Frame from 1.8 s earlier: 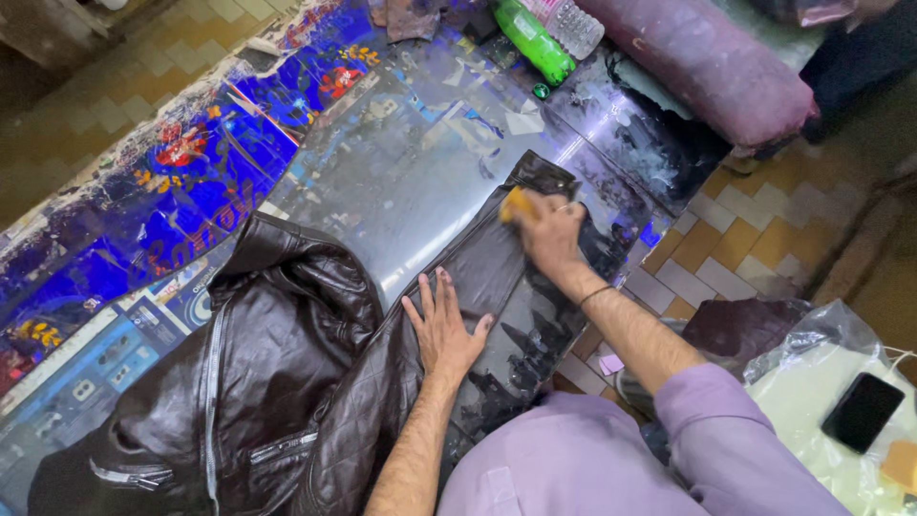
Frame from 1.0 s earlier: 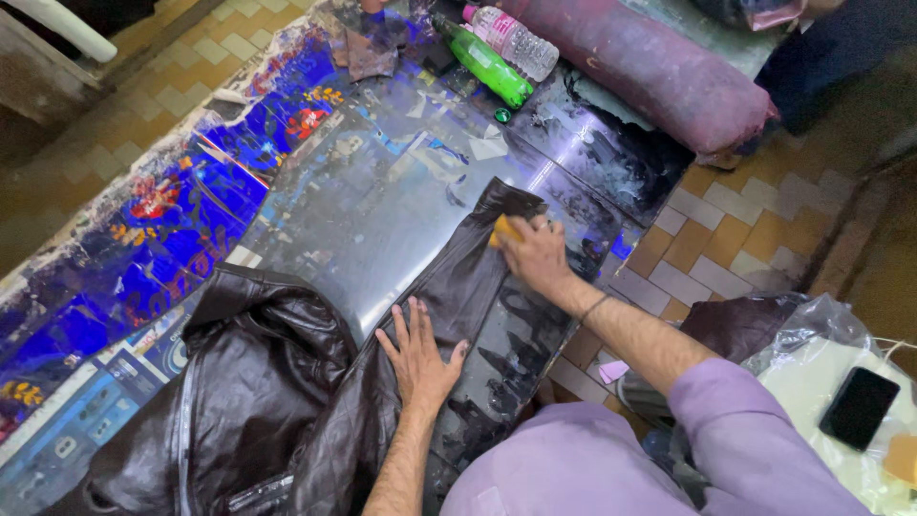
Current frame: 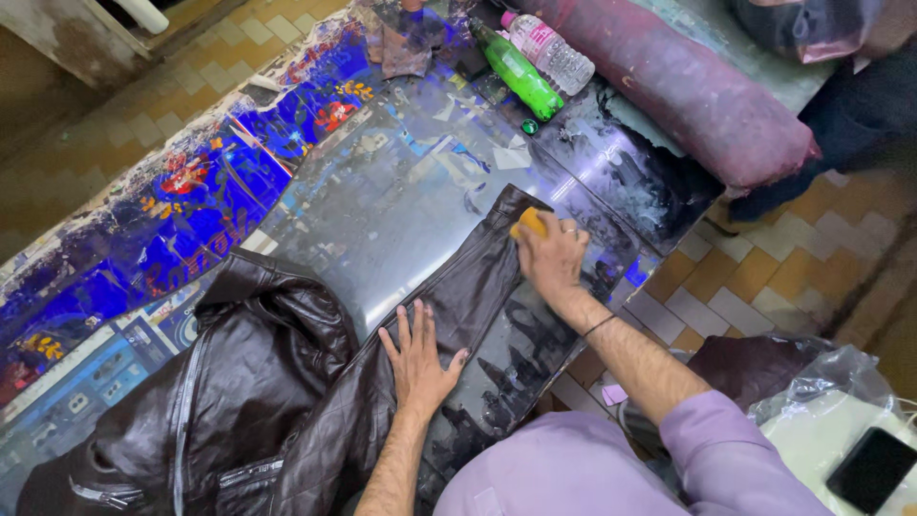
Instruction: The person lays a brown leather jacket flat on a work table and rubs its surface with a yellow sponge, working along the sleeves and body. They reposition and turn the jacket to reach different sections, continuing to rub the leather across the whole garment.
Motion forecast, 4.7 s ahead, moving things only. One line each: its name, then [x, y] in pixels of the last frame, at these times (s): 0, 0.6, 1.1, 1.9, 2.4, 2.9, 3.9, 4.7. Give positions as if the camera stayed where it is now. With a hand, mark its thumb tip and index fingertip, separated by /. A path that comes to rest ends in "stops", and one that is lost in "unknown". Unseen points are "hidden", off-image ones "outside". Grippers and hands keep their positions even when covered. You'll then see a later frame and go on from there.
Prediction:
yellow sponge: [530, 224] [505, 232] [523, 233] [476, 266] [487, 264] [421, 311] [443, 389] [412, 377]
left hand: [465, 354]/[424, 309] [471, 352]/[431, 304] [481, 343]/[443, 297] [456, 389]/[409, 343] [448, 387]/[406, 347] [435, 406]/[388, 362] [428, 417]/[370, 365] [425, 426]/[367, 368]
right hand: [521, 245]/[518, 231] [512, 243]/[509, 231] [525, 261]/[517, 247] [469, 300]/[460, 289] [482, 295]/[473, 287] [435, 334]/[421, 333] [468, 385]/[452, 380] [429, 374]/[414, 367]

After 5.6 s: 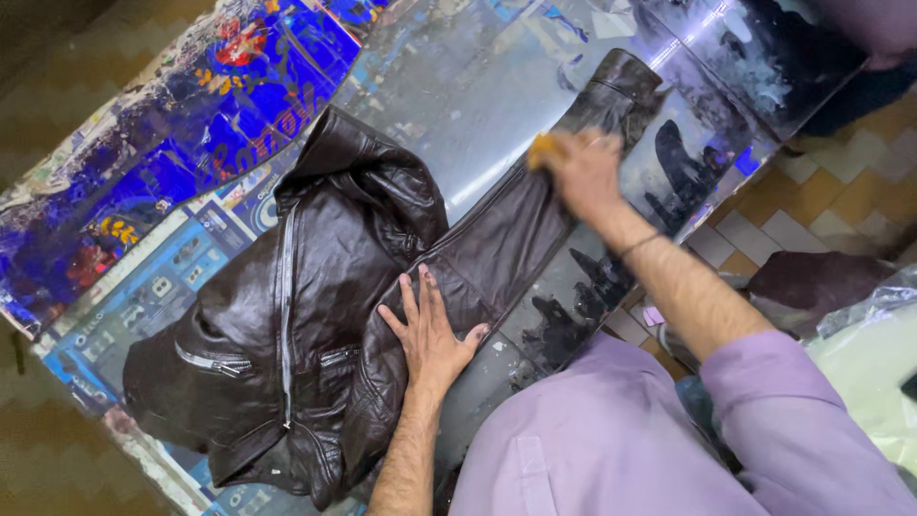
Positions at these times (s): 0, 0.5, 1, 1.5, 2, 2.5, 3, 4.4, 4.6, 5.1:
brown leather jacket: [344, 308] [344, 308] [344, 308] [344, 308] [344, 308] [344, 308] [344, 308] [367, 272] [368, 289] [358, 291]
yellow sponge: [545, 152] [554, 153] [505, 263] [503, 283] [769, 68] [732, 87] [760, 72] [514, 262] [529, 270] [459, 304]
left hand: [486, 331]/[423, 273] [476, 331]/[413, 272] [467, 334]/[404, 276] [447, 346]/[393, 298] [432, 338]/[396, 302] [437, 333]/[402, 300] [465, 315]/[426, 281] [380, 318]/[381, 303] [444, 342]/[431, 314] [465, 373]/[409, 324]
right hand: [548, 169]/[527, 165] [555, 172]/[551, 160] [510, 283]/[503, 269] [517, 285]/[505, 279] [749, 84]/[762, 69] [731, 97]/[734, 82] [754, 89]/[763, 68] [543, 253]/[521, 237] [539, 275]/[534, 250] [470, 327]/[453, 325]

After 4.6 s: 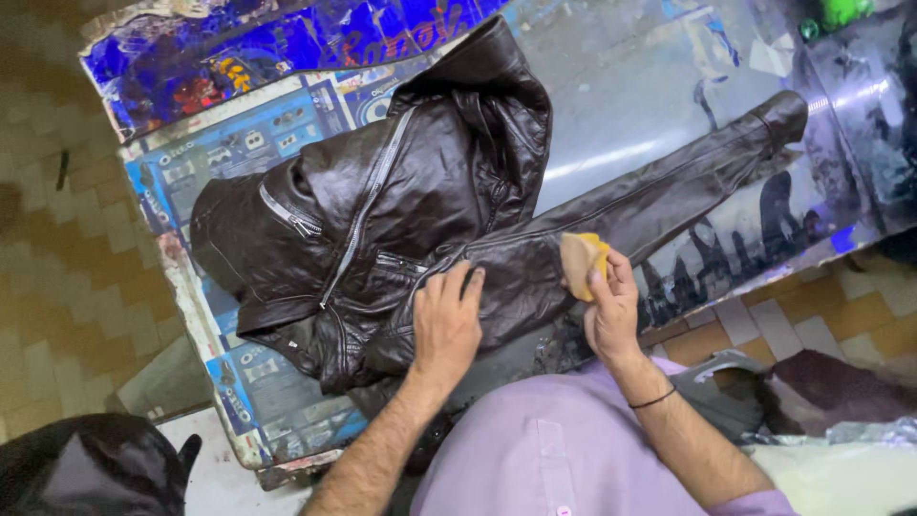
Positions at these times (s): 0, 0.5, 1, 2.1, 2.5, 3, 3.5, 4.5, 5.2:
brown leather jacket: [427, 222] [414, 223] [414, 223] [436, 206] [439, 198] [431, 190] [429, 188] [436, 203] [434, 204]
yellow sponge: [583, 265] [500, 273] [542, 262] [474, 259] [457, 292] [517, 200] [471, 246] [506, 305] [462, 290]
left hand: [476, 300]/[475, 269] [478, 340]/[448, 272] [477, 343]/[450, 272] [429, 265]/[422, 267] [436, 261]/[428, 267] [435, 254]/[430, 260] [433, 248]/[429, 256] [439, 331]/[393, 316] [419, 329]/[420, 307]
right hand: [592, 273]/[595, 249] [502, 299]/[488, 289] [537, 288]/[522, 276] [486, 273]/[475, 259] [478, 312]/[454, 305] [498, 234]/[488, 218] [479, 269]/[461, 262] [521, 331]/[506, 312] [476, 315]/[457, 299]

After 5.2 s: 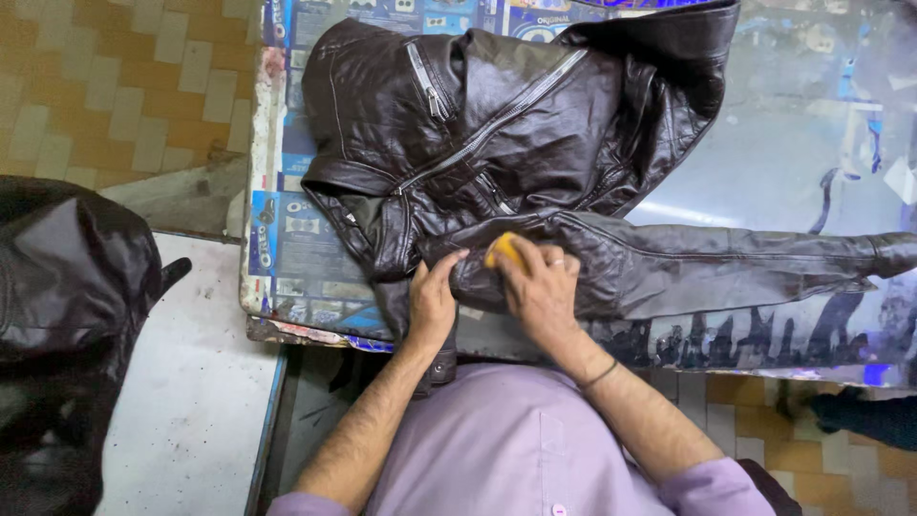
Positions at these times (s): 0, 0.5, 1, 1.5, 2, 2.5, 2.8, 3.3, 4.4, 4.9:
brown leather jacket: [523, 161] [523, 168] [516, 166] [506, 168] [507, 176] [523, 166] [524, 141] [513, 147] [492, 138] [475, 149]
yellow sponge: [507, 252] [491, 288] [516, 270] [567, 245] [680, 276] [713, 283] [787, 195] [778, 178] [897, 359] outside
left hand: [446, 269]/[459, 249] [455, 284]/[452, 250] [437, 265]/[436, 242] [430, 266]/[435, 245] [438, 288]/[419, 256] [484, 207]/[466, 214] [472, 147]/[458, 148] [531, 213]/[533, 163] [471, 224]/[448, 184] [427, 213]/[405, 203]
right hand: [508, 281]/[498, 258] [506, 312]/[488, 295] [521, 293]/[513, 274] [565, 271]/[559, 252] [662, 293]/[678, 282] [724, 297]/[736, 268] [810, 195]/[822, 164] [811, 173]/[801, 146] [887, 354]/[899, 344] [893, 341]/outside

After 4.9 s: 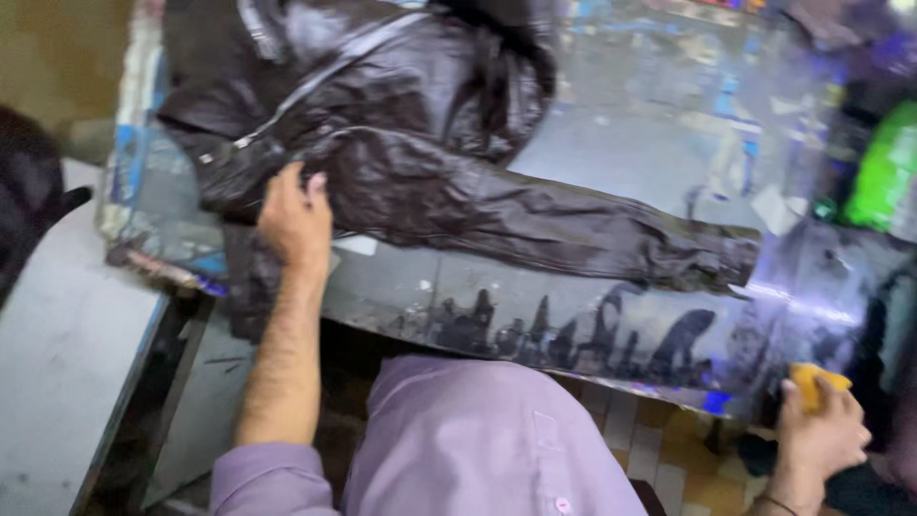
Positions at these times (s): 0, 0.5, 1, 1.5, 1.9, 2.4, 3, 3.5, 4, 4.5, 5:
brown leather jacket: [380, 122] [408, 121] [412, 123] [417, 127] [423, 126] [419, 128] [417, 129] [422, 127] stops
yellow sponge: [817, 384] [515, 236] [513, 235] [426, 219] [488, 161] [532, 228] [437, 248] [400, 211] [382, 204] [401, 203] [399, 221]
left hand: [319, 177]/[299, 164] [343, 188]/[323, 143] [363, 221]/[361, 166] [360, 227]/[365, 163] [367, 229]/[373, 166] [363, 231]/[371, 167] [366, 230]/[373, 168] [377, 229]/[383, 169] stops
right hand: [784, 382]/[816, 380] [544, 252]/[541, 217] [521, 252]/[541, 230] [441, 241]/[431, 224] [475, 200]/[463, 177] [515, 264]/[506, 240] [472, 267]/[462, 250] [428, 230]/[414, 209] [410, 229]/[389, 212] [409, 231]/[391, 219] [421, 246]/[401, 232]

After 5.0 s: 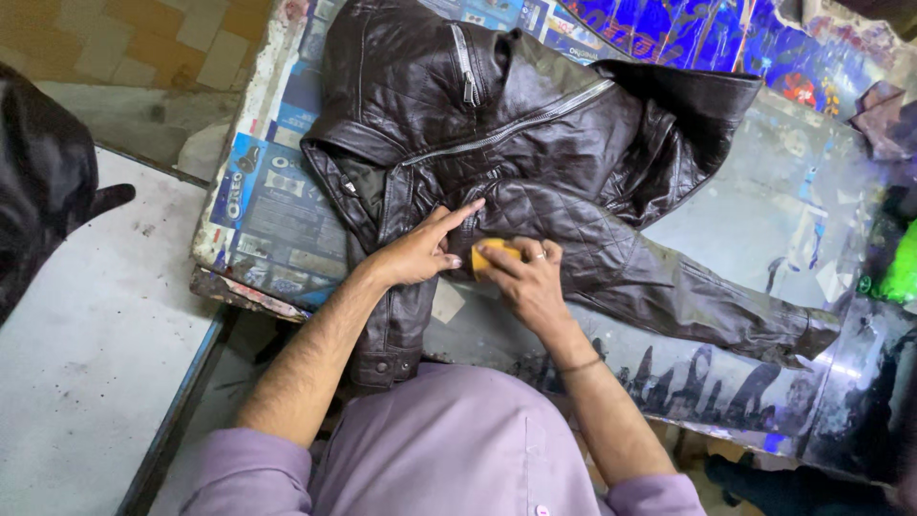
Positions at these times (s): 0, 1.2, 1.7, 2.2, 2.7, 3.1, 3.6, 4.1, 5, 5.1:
brown leather jacket: [527, 165] [520, 167] [510, 168] [463, 153] [517, 156] [505, 151] [502, 156] [471, 152] [476, 162] [476, 162]
yellow sponge: [493, 258] [540, 216] [582, 266] [625, 313] [779, 403] [780, 410] [780, 410] [787, 400] [716, 376] [724, 366]
left hand: [456, 265]/[479, 199] [436, 239]/[428, 183] [408, 230]/[403, 179] [365, 209]/[354, 158] [552, 293]/[565, 272] [644, 332]/[686, 325] [643, 375]/[668, 357] [637, 372]/[656, 358] [681, 367]/[695, 342] [680, 367]/[695, 342]
right hand: [504, 282]/[489, 268] [528, 241]/[526, 220] [560, 296]/[565, 268] [606, 335]/[610, 318] [762, 401]/[796, 402] [727, 342]/[742, 327] [703, 367]/[717, 351] [757, 396]/[779, 387] [718, 392]/[706, 372] [724, 384]/[711, 366]

